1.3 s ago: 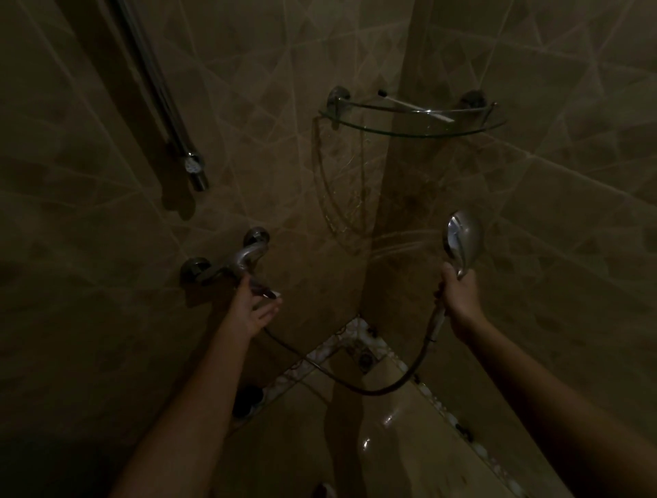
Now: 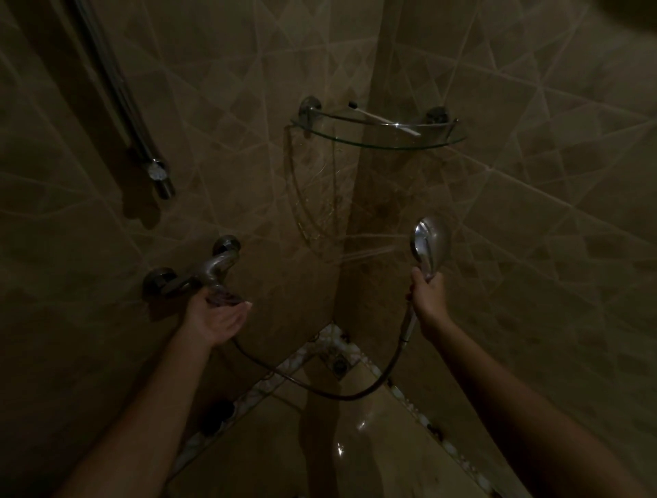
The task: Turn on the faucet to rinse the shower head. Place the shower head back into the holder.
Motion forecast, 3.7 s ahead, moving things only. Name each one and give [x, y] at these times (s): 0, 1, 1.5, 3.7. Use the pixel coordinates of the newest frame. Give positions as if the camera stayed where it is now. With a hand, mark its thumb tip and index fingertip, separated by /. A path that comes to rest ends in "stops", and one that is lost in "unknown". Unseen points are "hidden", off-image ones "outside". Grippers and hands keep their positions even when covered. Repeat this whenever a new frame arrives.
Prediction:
chrome handheld shower head: [427, 257] [396, 227] [348, 141] hidden
left hand: [216, 284]/[240, 297] [264, 288]/[270, 286] [334, 278]/[339, 275] outside
right hand: [414, 268]/[418, 277] [387, 247]/[385, 256] [304, 186]/[334, 194] unknown

